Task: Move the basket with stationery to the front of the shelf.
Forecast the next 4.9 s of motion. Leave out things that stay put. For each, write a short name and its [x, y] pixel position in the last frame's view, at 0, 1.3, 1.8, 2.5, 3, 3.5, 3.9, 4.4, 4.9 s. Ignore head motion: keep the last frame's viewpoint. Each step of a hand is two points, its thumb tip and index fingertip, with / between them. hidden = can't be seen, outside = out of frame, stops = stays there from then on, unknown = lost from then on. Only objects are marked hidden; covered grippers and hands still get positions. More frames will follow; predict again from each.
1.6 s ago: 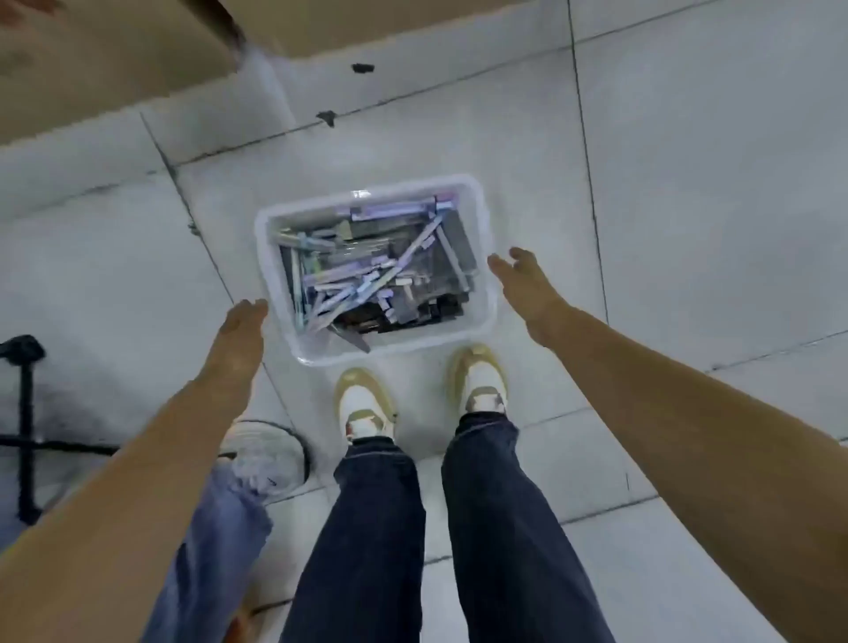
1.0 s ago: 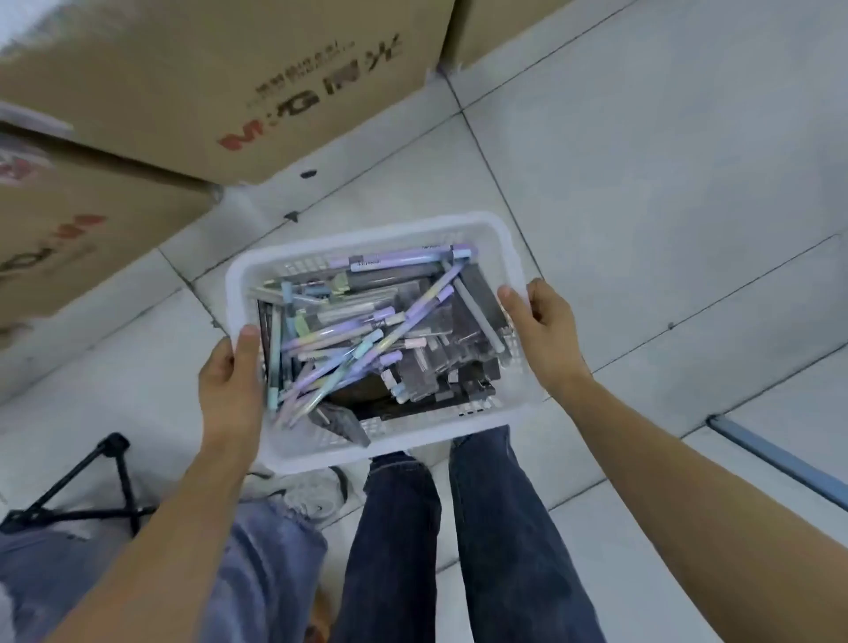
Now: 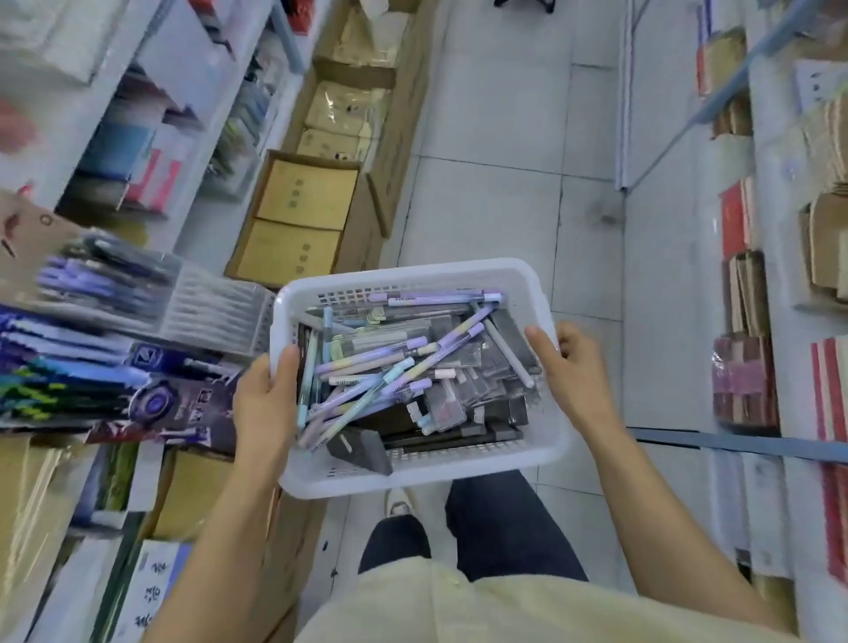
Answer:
white plastic basket of stationery: [419, 377] outside outside outside outside outside outside outside outside
left hand: [288, 345]/[297, 378] outside outside outside outside outside outside outside outside
right hand: [530, 325]/[546, 355] outside outside outside outside outside outside outside outside

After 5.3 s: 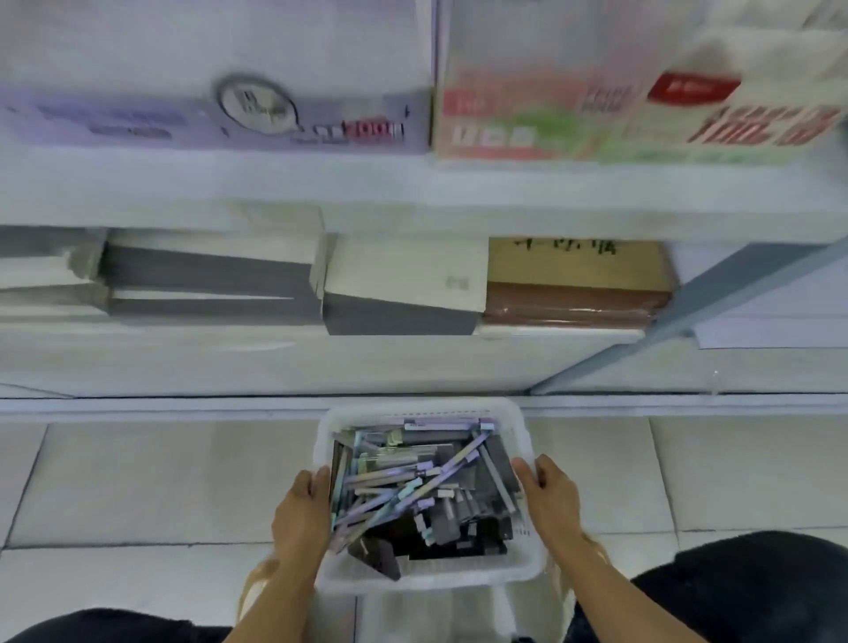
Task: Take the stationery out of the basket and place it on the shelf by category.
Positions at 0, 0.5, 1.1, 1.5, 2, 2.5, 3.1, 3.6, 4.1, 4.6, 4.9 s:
white plastic basket of stationery: [425, 495] [427, 478] [429, 489] stops
purple pen with light blue cap: hidden hidden hidden [426, 434] [449, 430] [417, 454] [406, 452] [406, 450] hidden hidden hidden
purple and yellow gradient pen: hidden hidden [430, 463] [473, 431] [488, 438] [446, 459] [416, 430] [418, 435] [384, 455] [386, 461] [402, 445]
pencil lead case with green cap: hidden hidden hidden hidden hidden hidden hidden hidden [407, 487] [394, 504] [408, 481]
left hand: [318, 468]/[317, 500] [338, 455]/[341, 474] [410, 476]/[410, 454] [390, 453]/[391, 455] [416, 452]/[420, 444] [439, 456]/[432, 454] [414, 464]/[416, 481] [419, 463]/[418, 474] [405, 461]/[407, 469] [409, 473]/[408, 491] [421, 462]/[424, 472]
right hand: [519, 459]/[535, 487] [502, 447]/[513, 471] [446, 451]/[443, 444] [463, 411]/[461, 420] [493, 404]/[479, 409] [449, 430]/[444, 434] [440, 484]/[469, 463] [485, 468]/[488, 466] [434, 485]/[450, 451] [446, 485]/[453, 454] [498, 442]/[503, 461]

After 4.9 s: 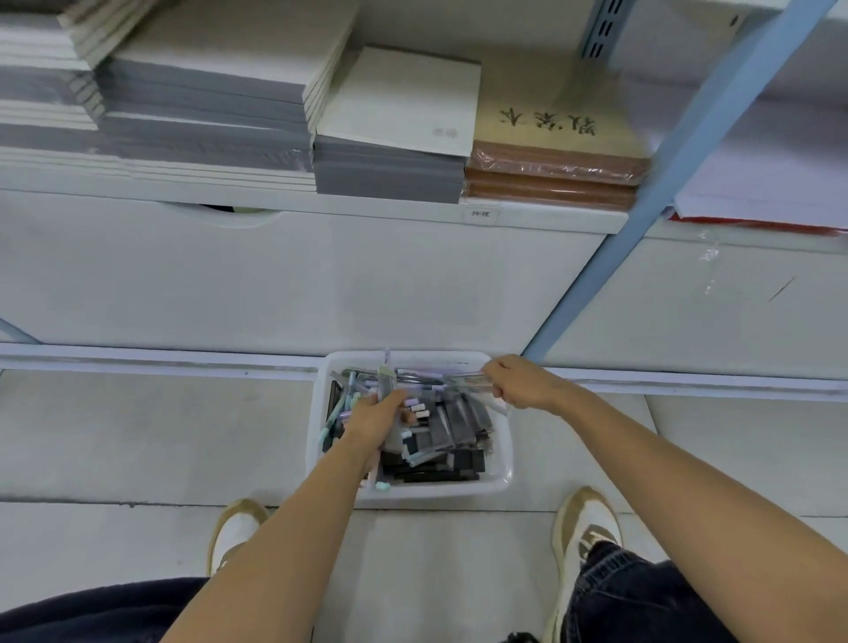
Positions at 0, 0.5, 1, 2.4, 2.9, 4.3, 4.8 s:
purple and yellow gradient pen: [386, 371] [369, 237] hidden outside outside outside outside
pencil lead case with green cap: [470, 384] [441, 289] outside outside outside hidden hidden
pencil lead case with green cap: [390, 411] [383, 297] outside outside outside outside outside
left hand: [405, 390]/[407, 403] [406, 269]/[407, 292] outside outside outside outside outside
right hand: [488, 368]/[494, 391] [455, 291]/[435, 310] outside outside outside outside outside

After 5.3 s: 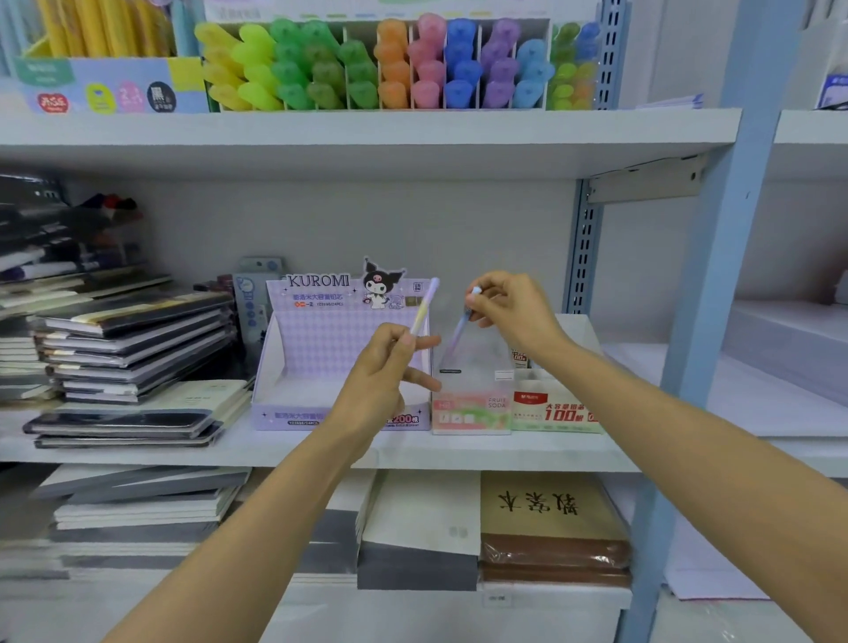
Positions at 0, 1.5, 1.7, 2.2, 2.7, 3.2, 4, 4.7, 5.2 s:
purple and yellow gradient pen: [416, 329] [423, 316] [439, 320] [450, 316] [486, 281] [465, 330] [460, 335] stops
left hand: [412, 331]/[417, 350] [418, 330]/[417, 337] [429, 336]/[426, 331] [435, 305]/[428, 290] [449, 357]/[454, 345] [441, 397]/[453, 380] [446, 393]/[454, 370] outside outside
right hand: [472, 297]/[470, 298] [458, 261]/[452, 267] [462, 292]/[455, 292] [472, 316]/[465, 311] [515, 232]/[509, 231] [473, 300]/[471, 304] [467, 306]/[459, 285] outside outside

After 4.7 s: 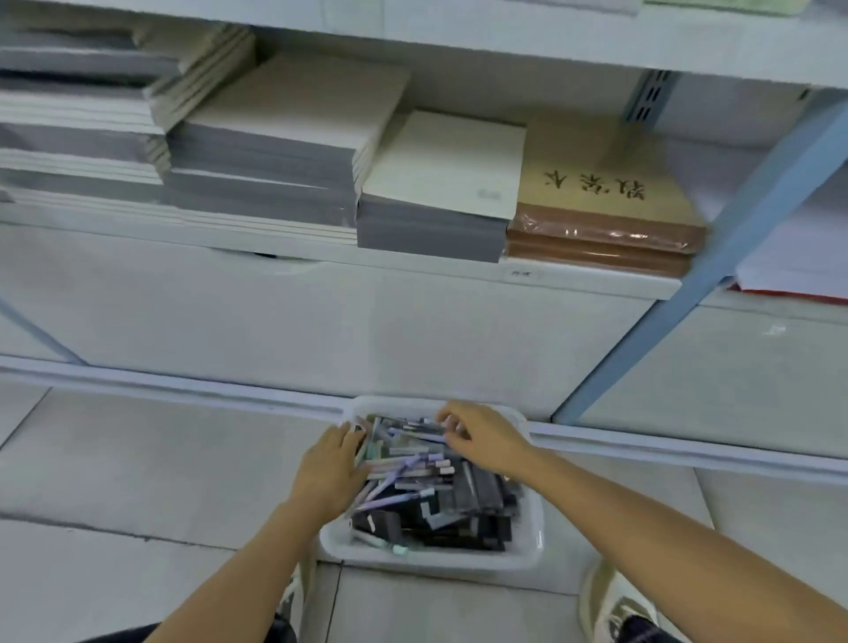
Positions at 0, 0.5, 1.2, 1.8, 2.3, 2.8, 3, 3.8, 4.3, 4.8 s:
pencil lead case with green cap: hidden hidden hidden hidden [466, 450] [448, 383] [465, 376] hidden outside outside
pencil lead case with green cap: hidden hidden hidden hidden [450, 432] [402, 342] [422, 310] outside outside outside
pale pink pen with white cap: hidden hidden [417, 414] [416, 422] [432, 422] [381, 348] [394, 315] outside outside outside
pastel pen with pink cap: hidden hidden [411, 413] [408, 424] [422, 422] [374, 346] [385, 315] outside outside outside
left hand: [370, 452]/[363, 417] [356, 466]/[353, 444] [427, 414]/[431, 435] [425, 432]/[425, 448] [459, 449]/[450, 449] [416, 354]/[408, 371] [429, 325]/[425, 339] outside outside outside
right hand: [443, 432]/[439, 420] [437, 442]/[436, 436] [461, 471]/[462, 440] [474, 476]/[461, 456] [456, 421]/[462, 431] [459, 382]/[451, 372] [468, 377]/[452, 366] outside outside outside

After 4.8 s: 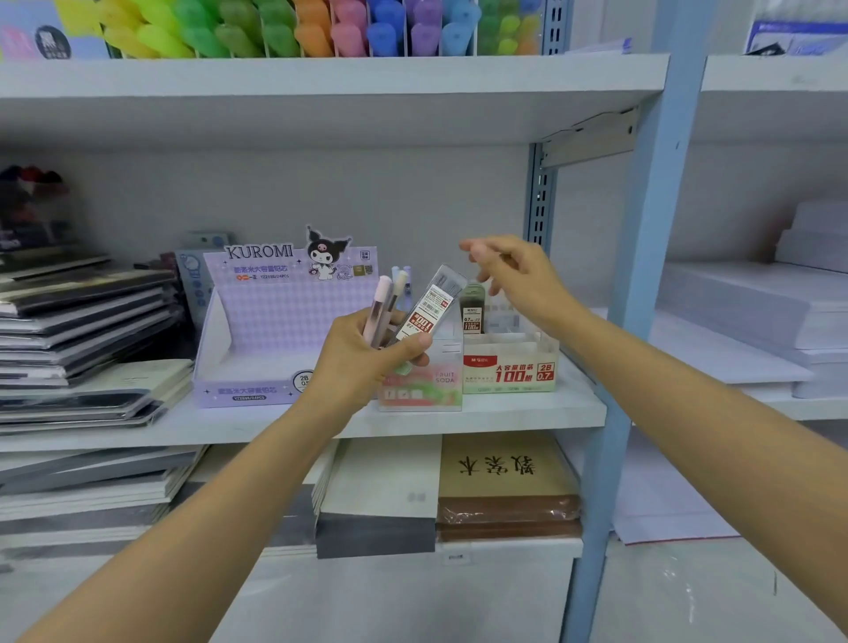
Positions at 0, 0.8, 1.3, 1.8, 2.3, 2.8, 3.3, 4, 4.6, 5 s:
pencil lead case with green cap: [427, 316] [480, 298] [475, 301] [472, 318] stops
pale pink pen with white cap: [390, 309] [402, 298] [407, 318] [425, 321] [443, 292] [446, 258] [420, 292] [422, 294] [415, 305] [415, 305]
pastel pen with pink cap: [375, 316] [378, 322] [382, 331] [398, 340] [364, 348] [324, 338] [341, 329] [345, 333] [347, 329] [358, 340]
purple and yellow gradient pen: hidden [409, 297] [394, 332] [406, 344] [372, 353] [334, 343] [348, 337] [350, 343] [353, 338] [383, 318]
left hand: [429, 331]/[417, 322] [423, 299]/[416, 315] [413, 296]/[436, 323] [430, 308]/[455, 331] [412, 320]/[418, 337] [350, 308]/[376, 318] [360, 314]/[383, 321] [366, 316]/[389, 330] [365, 316]/[389, 324] [381, 306]/[412, 327]
right hand: [469, 250]/[457, 243] [478, 274]/[456, 238] [482, 281]/[480, 268] [461, 255]/[448, 247] [460, 254]/[457, 243] [465, 215]/[468, 194] [428, 261]/[427, 250] [428, 264]/[430, 254] [425, 251]/[422, 249] [404, 263]/[395, 257]

